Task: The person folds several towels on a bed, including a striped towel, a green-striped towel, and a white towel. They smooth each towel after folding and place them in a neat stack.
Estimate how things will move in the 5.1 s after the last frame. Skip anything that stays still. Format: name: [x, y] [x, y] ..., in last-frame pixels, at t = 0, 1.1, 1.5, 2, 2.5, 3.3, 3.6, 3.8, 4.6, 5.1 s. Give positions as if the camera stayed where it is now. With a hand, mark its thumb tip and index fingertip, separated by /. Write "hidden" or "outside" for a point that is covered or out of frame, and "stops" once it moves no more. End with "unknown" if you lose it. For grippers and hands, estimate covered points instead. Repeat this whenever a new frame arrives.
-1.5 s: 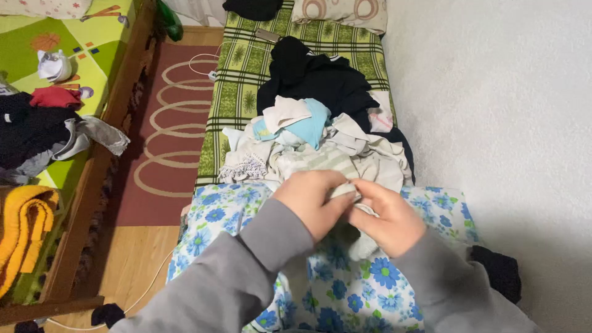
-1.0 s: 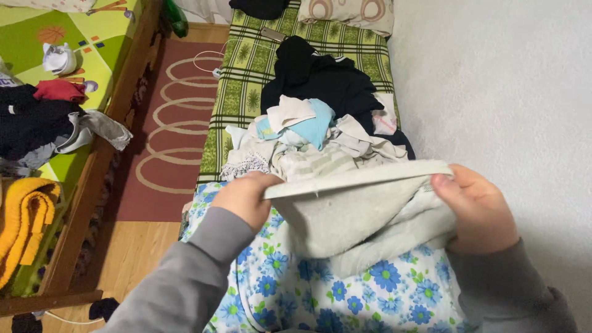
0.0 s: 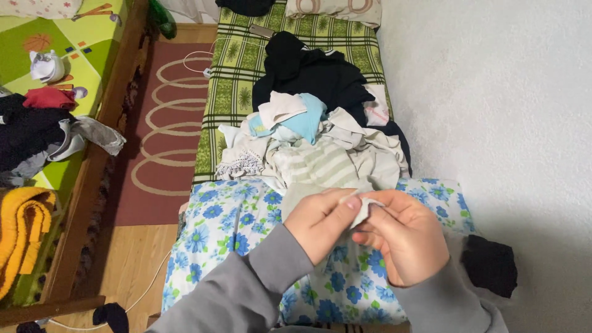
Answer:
pale green towel with black and yellow stripes: [347, 211] [302, 210] [314, 202] [357, 221] [374, 189] [314, 309] [321, 297] [322, 278] stops
left hand: [356, 198]/[355, 222] [236, 153]/[246, 148] [197, 166]/[209, 159] [219, 168]/[221, 174] [216, 137]/[231, 138] [227, 311]/[236, 313] [236, 269]/[242, 270] [244, 237]/[245, 242] [306, 244]/[309, 229] [319, 245]/[307, 240]
right hand: [365, 201]/[359, 202] [404, 238]/[405, 225] [495, 194]/[500, 187] [504, 175]/[506, 163] [566, 175]/[570, 158] outside [430, 300]/[426, 292] [408, 255]/[409, 248] [372, 287]/[386, 278] [375, 327]/[376, 321]

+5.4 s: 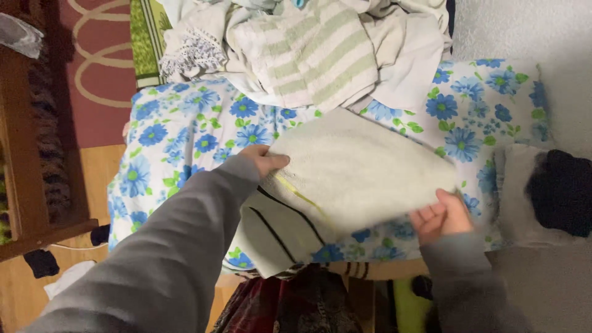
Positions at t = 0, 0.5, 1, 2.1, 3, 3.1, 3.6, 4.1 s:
pale green towel with black and yellow stripes: [333, 190] [318, 191] [317, 176] [191, 205] [172, 208] stops
left hand: [283, 160]/[271, 155] [282, 159]/[270, 152] [230, 149]/[235, 146] [133, 221]/[143, 218] [183, 203]/[174, 175] [185, 209]/[174, 178] [169, 213]/[146, 197] [210, 191]/[193, 163]
right hand: [437, 182]/[438, 189] [349, 197]/[359, 203] [417, 190]/[426, 185] [246, 196]/[263, 192] [176, 203]/[172, 173] [180, 210]/[179, 178] [236, 202]/[239, 169] [330, 155]/[335, 143]

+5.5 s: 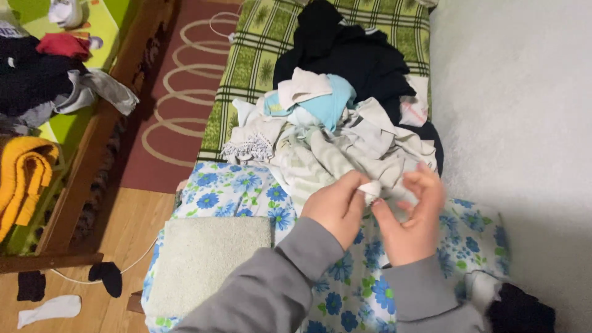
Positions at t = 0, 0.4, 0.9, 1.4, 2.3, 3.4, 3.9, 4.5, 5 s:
green and white striped towel: [328, 168] [338, 181] [329, 175] [364, 187] [399, 262] [412, 245] [397, 237] [372, 275] [364, 273]
left hand: [357, 193]/[369, 191] [442, 196]/[442, 219] [546, 220]/[506, 248] [295, 13]/[303, 31] [391, 227]/[397, 221] [269, 201]/[263, 191] [307, 156]/[300, 159] [416, 217]/[422, 216] [385, 211]/[401, 209]
right hand: [377, 199]/[407, 180] [417, 215]/[416, 188] [441, 204]/[453, 214] [505, 254]/[490, 240] [468, 207]/[453, 206] outside [498, 293]/[500, 257] [422, 234]/[430, 228] [392, 238]/[403, 242]

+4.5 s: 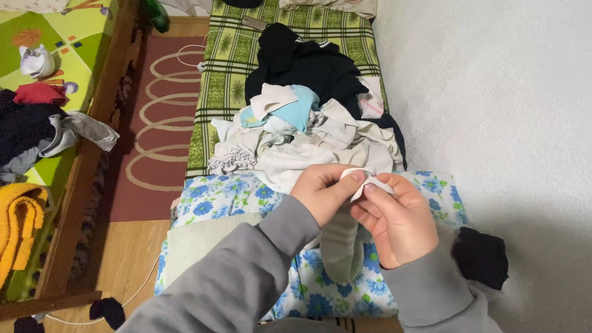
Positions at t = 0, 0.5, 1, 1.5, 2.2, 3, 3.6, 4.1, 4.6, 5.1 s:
green and white striped towel: [344, 231] [338, 232] [317, 205] [307, 191] [316, 181] [347, 176] [359, 180] [326, 258] [322, 243] [328, 247]
left hand: [361, 175]/[366, 175] [339, 174]/[350, 171] [281, 133]/[291, 137] [196, 113]/[206, 106] [177, 106]/[185, 99] [210, 84]/[217, 89] [209, 151]/[224, 156] [210, 242]/[219, 244] [245, 197]/[245, 204] [288, 200]/[282, 191]
right hand: [368, 186]/[374, 182] [351, 196]/[360, 199] [345, 267]/[345, 246] [419, 228]/[405, 207] [476, 193]/[480, 190] [531, 122]/[531, 110] [524, 190]/[513, 184] [468, 289]/[459, 288] [416, 228]/[431, 216] [386, 237]/[400, 232]

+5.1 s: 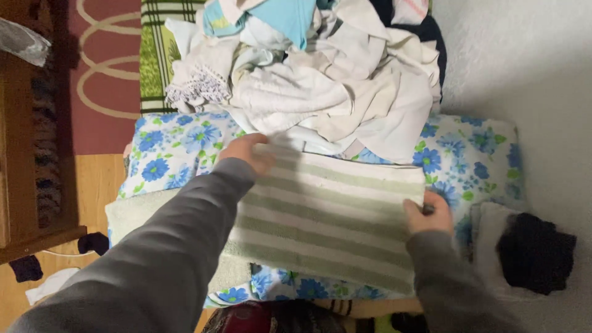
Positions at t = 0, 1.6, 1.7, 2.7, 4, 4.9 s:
green and white striped towel: [326, 217] [359, 216] [350, 219] [410, 159] [340, 232] [340, 239]
left hand: [274, 157]/[267, 141] [333, 198]/[326, 183] [337, 186]/[333, 177] [304, 156]/[279, 176] [293, 293]/[287, 287] [286, 300]/[310, 261]
right hand: [401, 206]/[421, 198] [355, 241]/[354, 234] [379, 239]/[379, 231] [527, 200]/[541, 183] [388, 289]/[401, 285] [389, 304]/[366, 277]

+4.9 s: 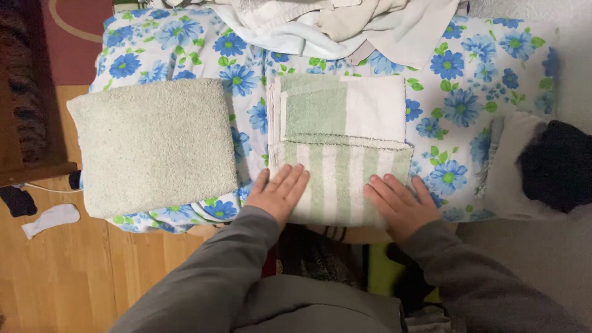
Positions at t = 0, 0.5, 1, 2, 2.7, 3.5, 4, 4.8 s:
green and white striped towel: [340, 153] [346, 175] [346, 129] [193, 130] [135, 143] stops
white towel: [278, 9] [278, 9] [278, 9] [278, 9] [278, 9] [278, 9] [278, 9] outside
left hand: [280, 215]/[307, 177] [287, 193]/[292, 168] [299, 130]/[277, 130] [116, 133]/[117, 126] [130, 153]/[110, 117] [130, 162]/[107, 145] [180, 126]/[164, 92] [277, 34]/[273, 17]
right hand: [389, 220]/[366, 188] [418, 201]/[406, 191] [404, 130]/[418, 127] [251, 122]/[296, 124] [180, 141]/[182, 104] [204, 156]/[204, 117] [306, 122]/[306, 113] outside

